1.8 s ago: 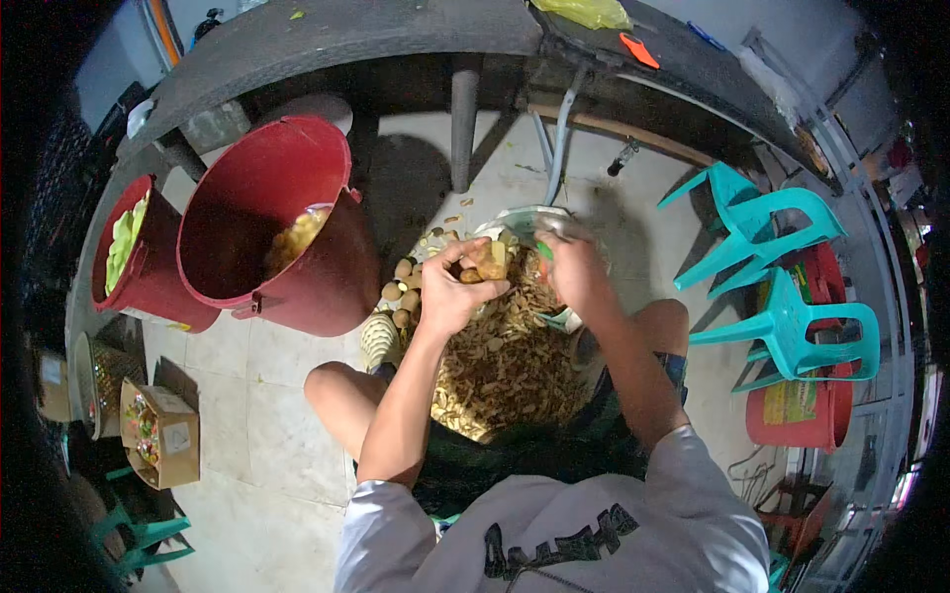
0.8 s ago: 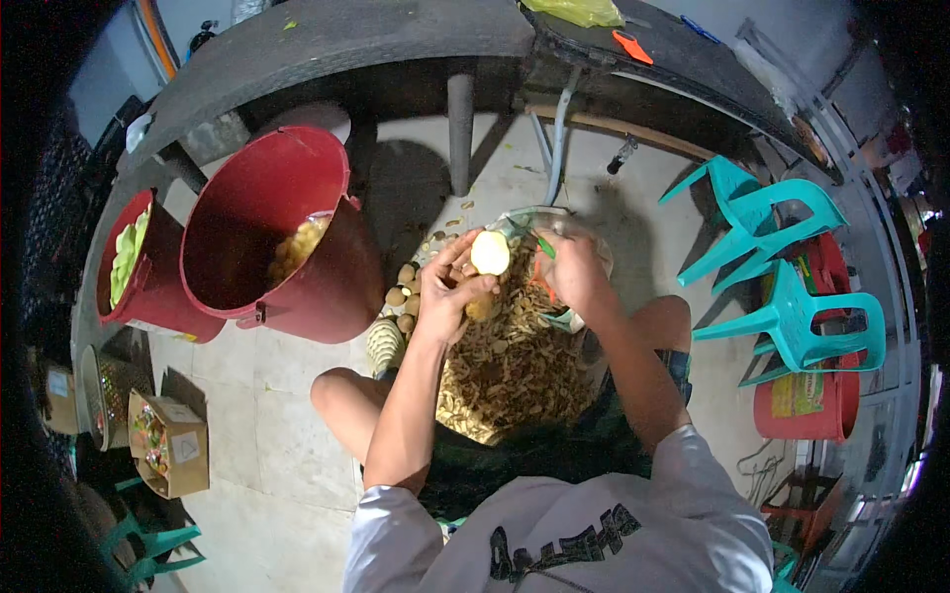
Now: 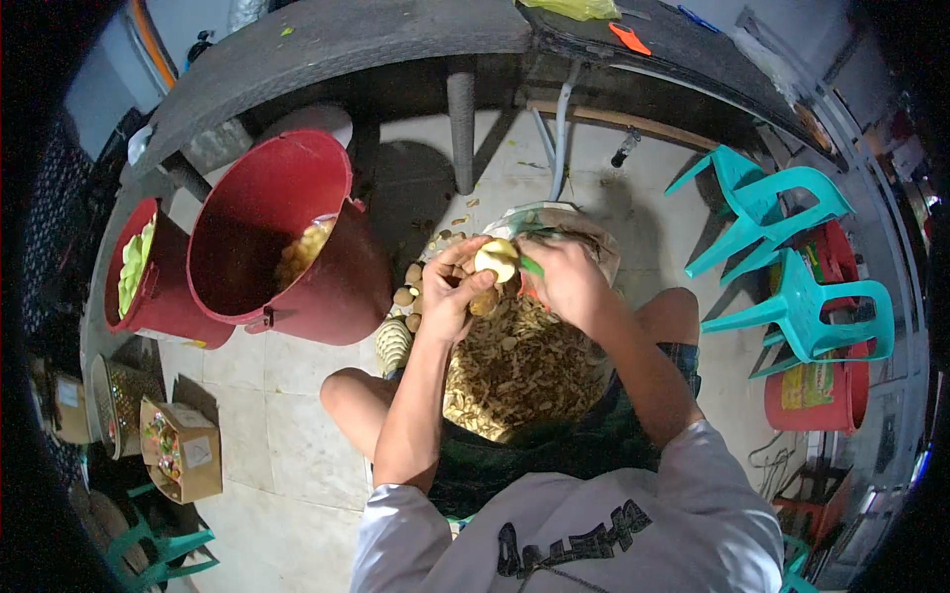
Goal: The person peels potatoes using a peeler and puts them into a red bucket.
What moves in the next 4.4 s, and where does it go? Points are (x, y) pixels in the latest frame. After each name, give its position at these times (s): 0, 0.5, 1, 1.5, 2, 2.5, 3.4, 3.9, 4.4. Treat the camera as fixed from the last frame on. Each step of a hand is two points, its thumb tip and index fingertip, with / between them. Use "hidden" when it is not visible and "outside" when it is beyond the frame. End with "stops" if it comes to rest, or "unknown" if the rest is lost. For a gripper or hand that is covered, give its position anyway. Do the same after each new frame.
green-handled knife: (522, 262) (531, 260) (500, 259) (517, 253) (515, 251) (510, 265) (544, 247) (562, 167) (563, 168)
orange peeler: (531, 288) (527, 289) (512, 291) (519, 293) (519, 286) (516, 293) (533, 279) (523, 206) (533, 203)
small potato: (496, 261) (472, 249) (475, 251) (473, 250) (472, 249) (480, 253) (457, 235) (492, 257) (498, 270)
oval potato: (482, 301) (475, 292) (477, 292) (475, 293) (475, 290) (481, 295) (464, 284) (477, 302) (481, 310)
left hand: (494, 272)/(486, 241) (476, 259)/(460, 232) (480, 265)/(459, 241) (475, 261)/(459, 238) (477, 258)/(460, 238) (484, 263)/(467, 241) (453, 245)/(449, 223) (496, 274)/(480, 235) (504, 296)/(496, 253)
right hand: (530, 266)/(519, 240) (534, 267)/(526, 242) (515, 270)/(499, 238) (518, 264)/(513, 236) (524, 259)/(510, 231) (524, 264)/(511, 233) (535, 263)/(537, 231) (522, 212)/(530, 181) (530, 210)/(530, 193)

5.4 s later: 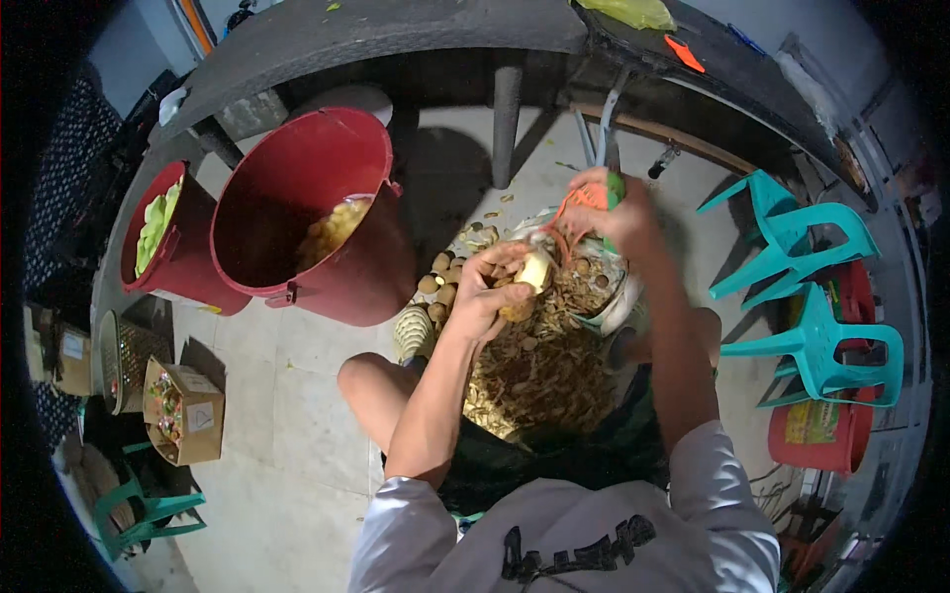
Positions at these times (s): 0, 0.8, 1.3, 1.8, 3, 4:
green-handled knife: (615, 179) (630, 183) (643, 189) (634, 178) (630, 182) (618, 202)
orange peeler: (573, 212) (584, 210) (595, 213) (587, 203) (590, 202) (573, 222)
right hand: (568, 218)/(578, 190) (573, 217)/(585, 193) (589, 218)/(595, 192) (579, 205)/(591, 186) (578, 211)/(587, 192) (567, 222)/(579, 199)

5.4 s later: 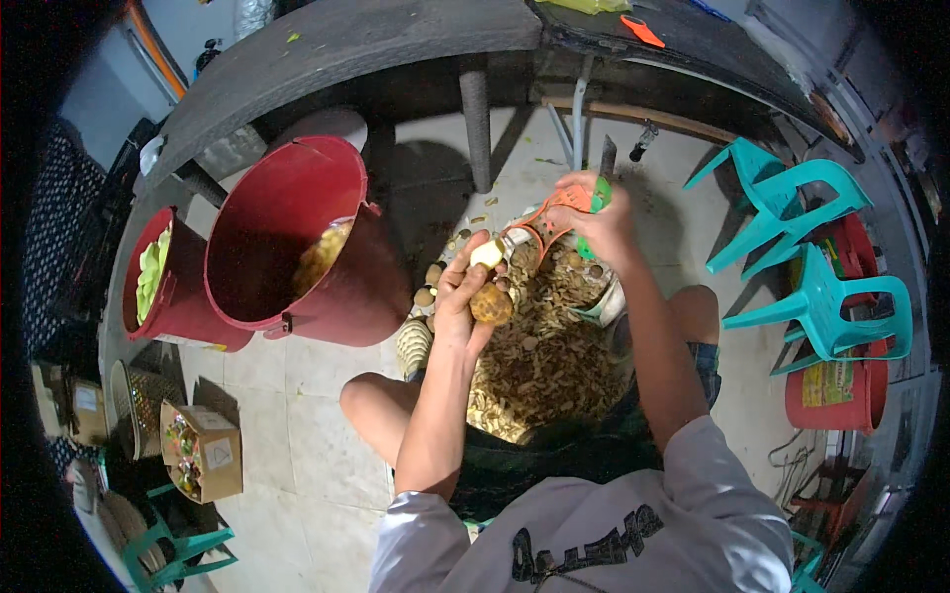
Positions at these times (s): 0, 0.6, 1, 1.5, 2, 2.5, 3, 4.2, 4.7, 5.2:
green-handled knife: (603, 184) (610, 174) (592, 191) (587, 187) (606, 177) (631, 189) (626, 194) (572, 191) (604, 184) (603, 185)
orange peeler: (554, 212) (566, 196) (546, 220) (541, 220) (562, 198) (588, 210) (586, 211) (534, 224) (562, 212) (556, 217)
small potato: (487, 256) (495, 260) (495, 260) (500, 267) (490, 262) (529, 285) (285, 250) hidden hidden hidden
oval potato: (491, 305) (494, 310) (494, 308) (496, 311) (494, 310) (515, 328) (365, 263) (505, 263) (504, 267) (504, 272)
left hand: (482, 265)/(483, 236) (484, 268)/(495, 244) (473, 259)/(494, 243) (496, 279)/(490, 252) (474, 273)/(484, 250) (505, 274)/(525, 264) (339, 256)/(348, 248) (510, 288)/(495, 245) (496, 287)/(498, 244) (498, 298)/(502, 249)
right hand: (550, 212)/(562, 185) (557, 197)/(570, 176) (541, 224)/(550, 200) (535, 224)/(541, 198) (553, 200)/(563, 176) (583, 214)/(590, 189) (582, 214)/(589, 190) (531, 209)/(532, 197) (561, 194)/(567, 183) (560, 201)/(565, 189)

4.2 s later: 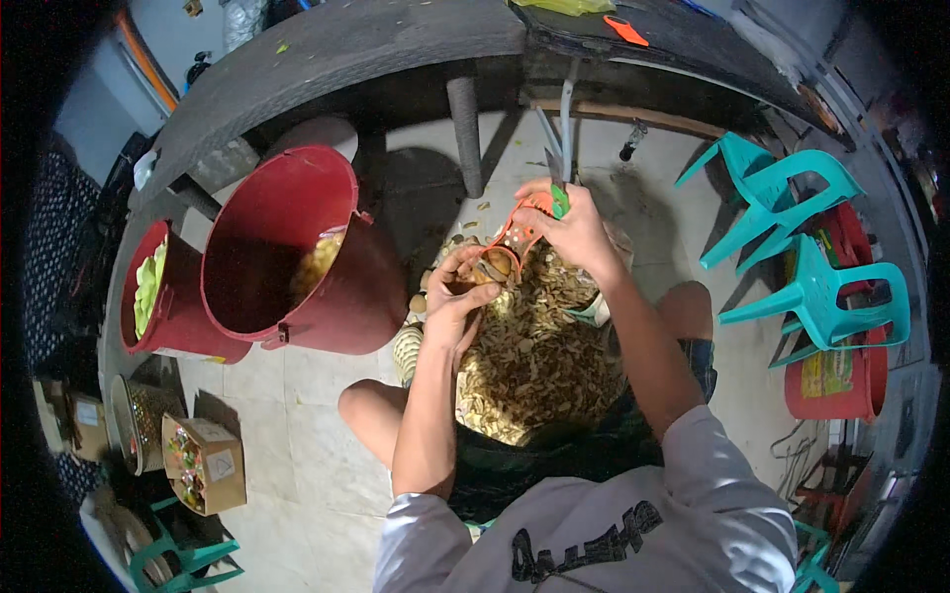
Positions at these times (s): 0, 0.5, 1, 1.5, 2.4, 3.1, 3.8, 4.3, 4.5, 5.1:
green-handled knife: (558, 193) (590, 184) (589, 185) (592, 187) (585, 202) (594, 178) (584, 199) (599, 195) (609, 183) (613, 173)
orange peeler: (521, 227) (549, 214) (544, 220) (546, 224) (536, 240) (549, 209) (537, 236) (552, 223) (563, 207) (557, 196)
oval potato: (494, 267) (493, 270) (494, 276) (494, 275) (504, 277) (493, 274) (499, 273) (493, 276) (491, 274) (477, 251)
left hand: (500, 291)/(483, 250) (485, 291)/(487, 248) (488, 302)/(491, 253) (486, 299)/(492, 251) (491, 294)/(495, 251) (485, 298)/(496, 250) (494, 297)/(494, 251) (485, 301)/(490, 253) (479, 297)/(488, 251) (454, 279)/(473, 235)
right hand: (518, 212)/(519, 200) (548, 197)/(553, 185) (547, 203)/(552, 191) (548, 205)/(555, 192) (539, 212)/(546, 194) (546, 197)/(553, 185) (532, 223)/(540, 202) (545, 219)/(551, 203) (558, 200)/(564, 185) (561, 182)/(568, 168)

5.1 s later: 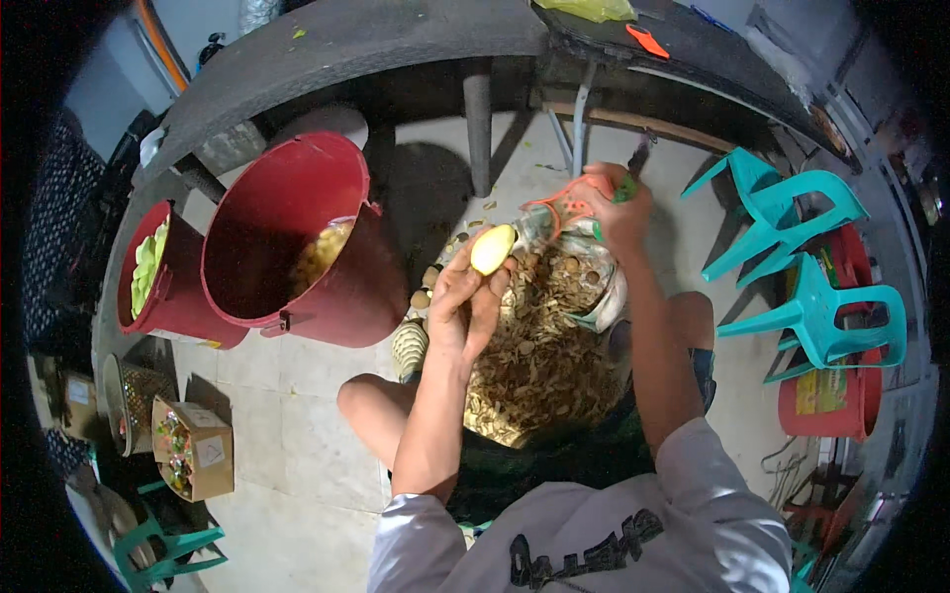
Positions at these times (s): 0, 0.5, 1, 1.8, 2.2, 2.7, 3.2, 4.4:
green-handled knife: (629, 181) (606, 178) (616, 187) (626, 190) (613, 192) (621, 203) (589, 316) hidden
orange peeler: (573, 200) (558, 214) (562, 222) (574, 223) (565, 221) (577, 224) (564, 349) (546, 399)
oval potato: (493, 249) (502, 275) (511, 278) (491, 263) (508, 276) (504, 268) (269, 237) hidden
left hand: (470, 275)/(489, 233) (511, 290)/(496, 249) (500, 286)/(504, 255) (486, 266)/(485, 234) (504, 290)/(502, 259) (484, 273)/(499, 250) (333, 253)/(365, 222) (411, 228)/(423, 219)
right hand: (578, 187)/(585, 173) (559, 190)/(564, 180) (566, 197)/(570, 184) (579, 197)/(582, 189) (568, 193)/(569, 189) (582, 203)/(583, 198) (568, 326)/(568, 322) (539, 386)/(552, 369)

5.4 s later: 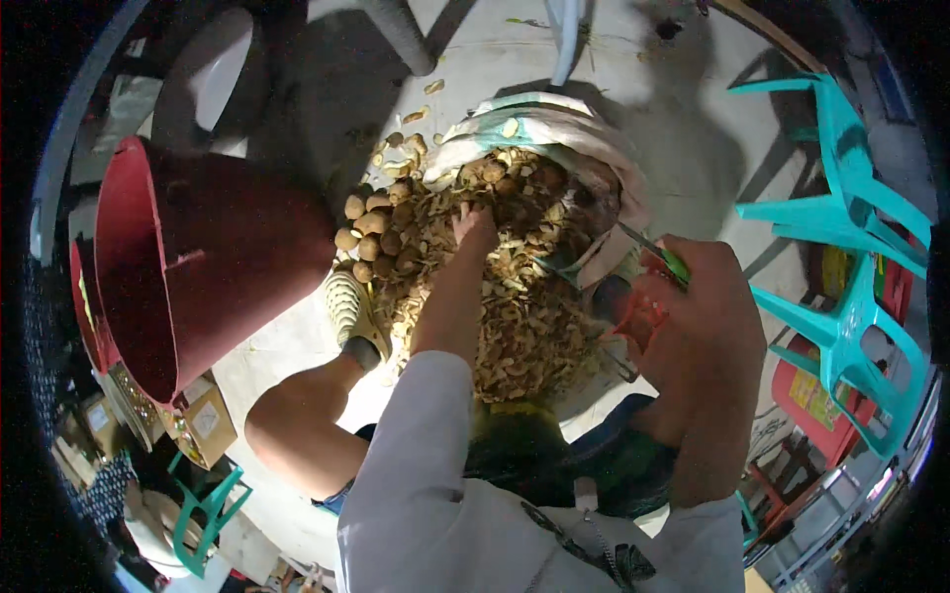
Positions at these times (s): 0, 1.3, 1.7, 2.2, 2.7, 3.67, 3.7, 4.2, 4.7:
green-handled knife: (663, 256) (364, 408) (402, 364) (406, 392) (403, 407) (406, 395) (408, 385) (433, 391) (419, 414)
orange peeler: (637, 320) (367, 432) (401, 401) (406, 425) (400, 436) (396, 424) (403, 419) (421, 426) (408, 446)
brown oblong potato: (475, 212) (277, 445) (281, 468) (307, 449) (299, 457) (316, 472) (309, 471) (303, 497) (302, 482)
left hand: (497, 230)/(486, 204) (308, 468)/(256, 421) (296, 486)/(251, 440) (321, 465)/(278, 428) (293, 471)/(267, 424) (328, 487)/(285, 453) (325, 488)/(284, 454) (318, 512)/(272, 478) (295, 499)/(272, 457)
right hand: (653, 278)/(669, 248) (358, 417)/(354, 396) (389, 383)/(408, 359) (396, 410)/(416, 386) (389, 422)/(416, 405) (394, 407)/(408, 385) (401, 401)/(418, 379) (408, 409)/(434, 379) (405, 431)/(425, 410)

